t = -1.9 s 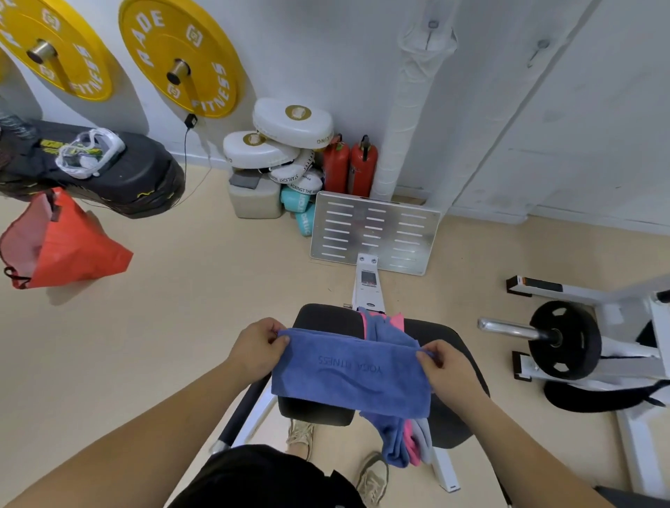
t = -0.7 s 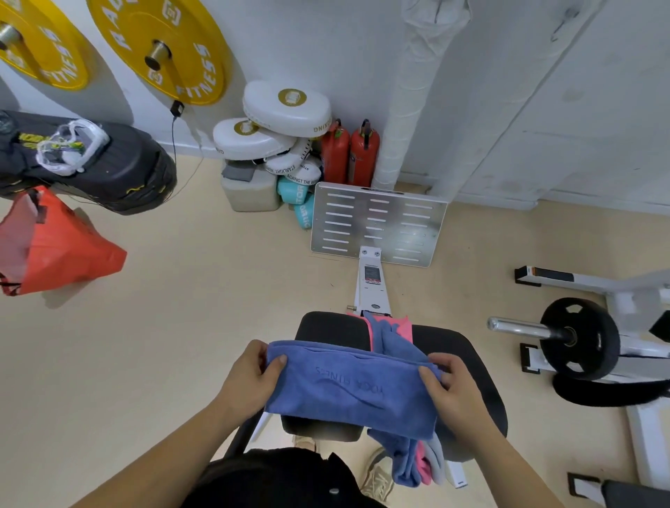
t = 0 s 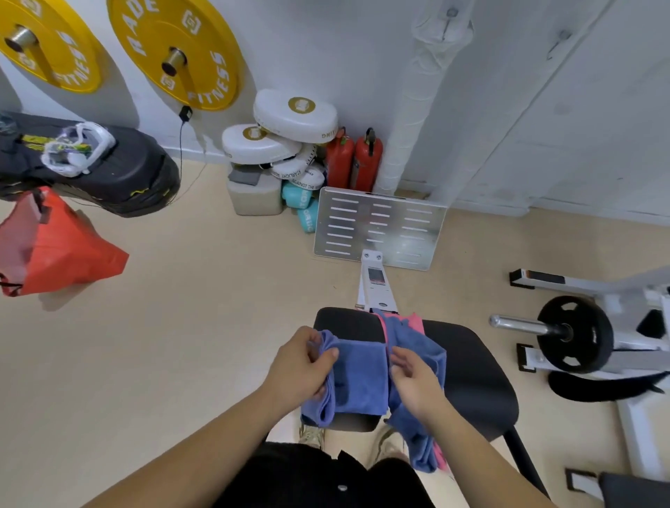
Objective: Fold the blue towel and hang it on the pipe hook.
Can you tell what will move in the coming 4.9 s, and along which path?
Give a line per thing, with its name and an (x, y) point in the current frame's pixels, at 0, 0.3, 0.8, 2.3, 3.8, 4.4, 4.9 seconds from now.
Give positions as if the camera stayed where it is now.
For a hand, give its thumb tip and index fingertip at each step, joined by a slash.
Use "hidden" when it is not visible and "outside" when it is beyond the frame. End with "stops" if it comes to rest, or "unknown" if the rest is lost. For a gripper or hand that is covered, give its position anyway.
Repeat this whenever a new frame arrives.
blue towel with printed logo: (351, 377) (358, 377) (356, 374) (374, 372) (201, 330) (171, 148) outside
left hand: (331, 347)/(321, 348) (377, 343)/(368, 339) (337, 353)/(329, 341) (378, 375)/(368, 355) (113, 333)/(112, 301) (83, 104)/(89, 74) outside
right hand: (397, 370)/(389, 354) (399, 382)/(388, 367) (380, 374)/(383, 342) (390, 383)/(404, 337) (253, 337)/(234, 311) (187, 140)/(186, 112) outside

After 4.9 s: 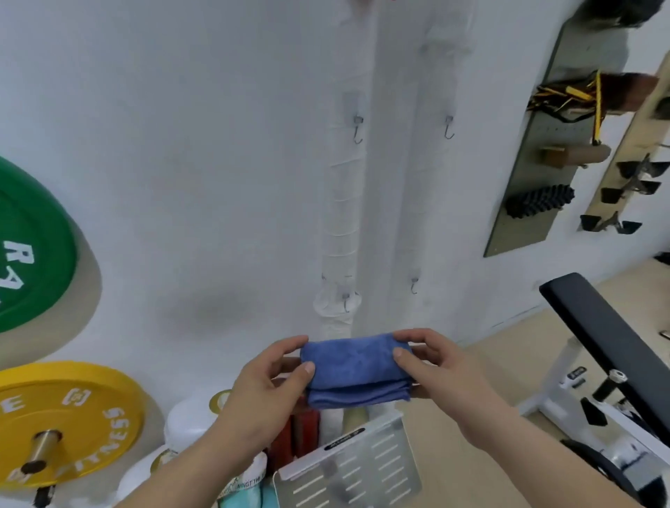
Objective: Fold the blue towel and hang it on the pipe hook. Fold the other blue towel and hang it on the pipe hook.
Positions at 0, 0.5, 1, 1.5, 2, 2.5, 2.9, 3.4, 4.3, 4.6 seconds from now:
blue towel with printed logo: (355, 370) (355, 209) (362, 137) (360, 153) (368, 160) (365, 155) (362, 146) stops
left hand: (308, 365)/(310, 341) (317, 184)/(320, 171) (333, 112)/(331, 96) (339, 139)/(343, 130) (348, 141)/(359, 125) (344, 132)/(353, 119) (327, 140)/(333, 132) (347, 328)/(355, 321) outside outside
right hand: (398, 352)/(394, 340) (376, 184)/(378, 176) (383, 109)/(373, 100) (375, 126)/(379, 139) (372, 125)/(362, 132) (374, 116)/(372, 126) (388, 127)/(386, 122) (383, 326)/(382, 337) outside outside

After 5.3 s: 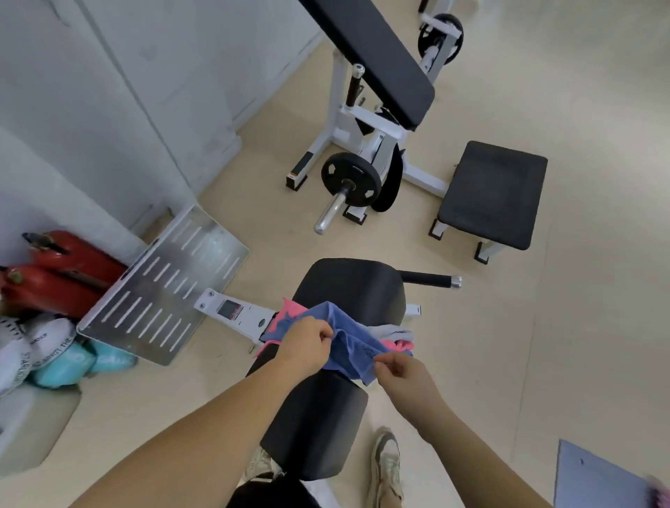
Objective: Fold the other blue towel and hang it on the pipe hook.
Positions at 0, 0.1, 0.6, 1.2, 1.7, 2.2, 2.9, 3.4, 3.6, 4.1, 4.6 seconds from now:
blue towel: (340, 339) (345, 340) (385, 430) outside (317, 418) (439, 378) (458, 440) (417, 406) (371, 381) (314, 364) (319, 367)
left hand: (327, 336)/(333, 337) (333, 340)/(338, 346) (392, 443)/(401, 450) outside (166, 506)/(176, 505) outside outside outside (292, 467)/(307, 459) (213, 410)/(225, 410) (238, 406)/(241, 400)
right hand: (382, 367)/(378, 377) (385, 366)/(379, 368) (409, 440)/(423, 444) (449, 448)/(462, 472) (398, 243)/(393, 269) (554, 233)/(570, 254) (512, 373)/(521, 384) (450, 332)/(451, 346) (383, 300)/(381, 313) (298, 287)/(308, 292) (297, 300)/(299, 301)

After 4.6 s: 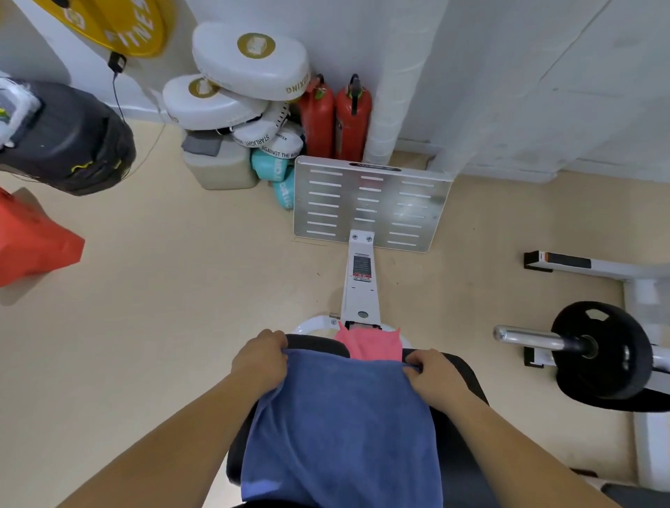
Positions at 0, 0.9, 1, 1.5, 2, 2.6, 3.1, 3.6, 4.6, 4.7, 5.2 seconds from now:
blue towel: (343, 429) (356, 464) (363, 498) outside outside outside (362, 470) (359, 458) (261, 507) (283, 497) (299, 479)
left hand: (277, 351)/(284, 350) (283, 389)/(293, 364) (278, 418)/(291, 398) outside outside outside (263, 414)/(271, 419) (284, 425)/(273, 423) (200, 478)/(181, 505) (240, 473)/(224, 505) (301, 445)/(303, 413)
right hand: (408, 369)/(408, 375) (459, 422)/(448, 419) (479, 452)/(471, 458) outside outside outside (450, 432)/(447, 439) (431, 426)/(439, 430) (336, 463)/(323, 451) (337, 463)/(321, 451) (348, 472)/(337, 440)

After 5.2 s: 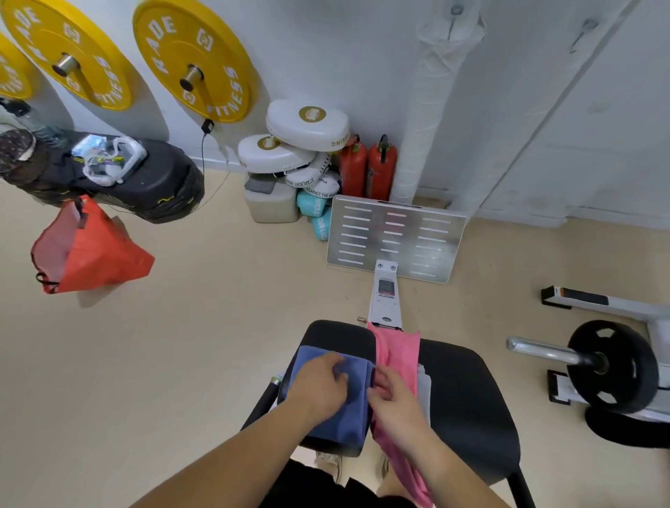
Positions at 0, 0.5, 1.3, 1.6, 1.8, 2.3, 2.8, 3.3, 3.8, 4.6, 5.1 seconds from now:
blue towel: (335, 398) (328, 391) (354, 394) (375, 401) (373, 448) outside (37, 426) (15, 185) outside outside outside
left hand: (338, 370)/(339, 353) (316, 392)/(309, 376) (360, 397)/(340, 379) (361, 415)/(367, 382) (360, 460)/(370, 424) outside outside outside outside outside outside
right hand: (373, 397)/(365, 372) (325, 420)/(337, 366) (376, 423)/(366, 375) (387, 420)/(392, 362) (383, 467)/(382, 431) outside (111, 416)/(73, 386) (90, 187)/(73, 152) outside outside outside

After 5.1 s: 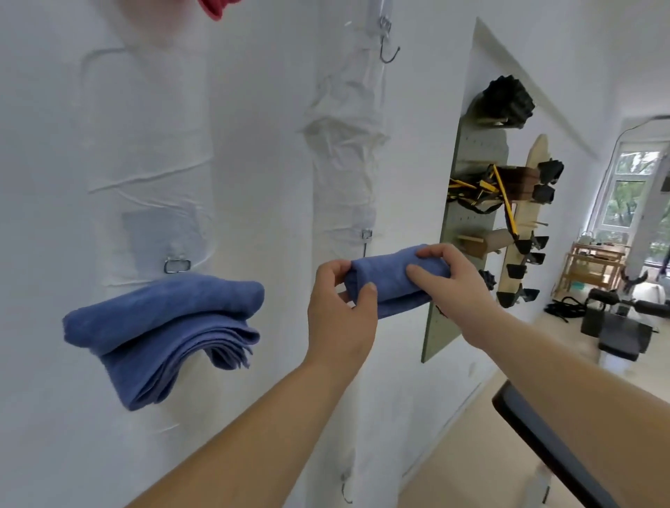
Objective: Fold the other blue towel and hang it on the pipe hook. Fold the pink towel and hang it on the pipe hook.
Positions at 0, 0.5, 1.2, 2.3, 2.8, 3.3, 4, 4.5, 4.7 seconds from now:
blue towel: (393, 280) (375, 255) (383, 262) (371, 321) hidden hidden hidden hidden hidden
left hand: (370, 282)/(358, 264) (353, 263)/(352, 246) (374, 277)/(380, 255) outside unknown
right hand: (412, 265)/(418, 253) (392, 241)/(384, 250) (396, 246)/(378, 249) outside unknown

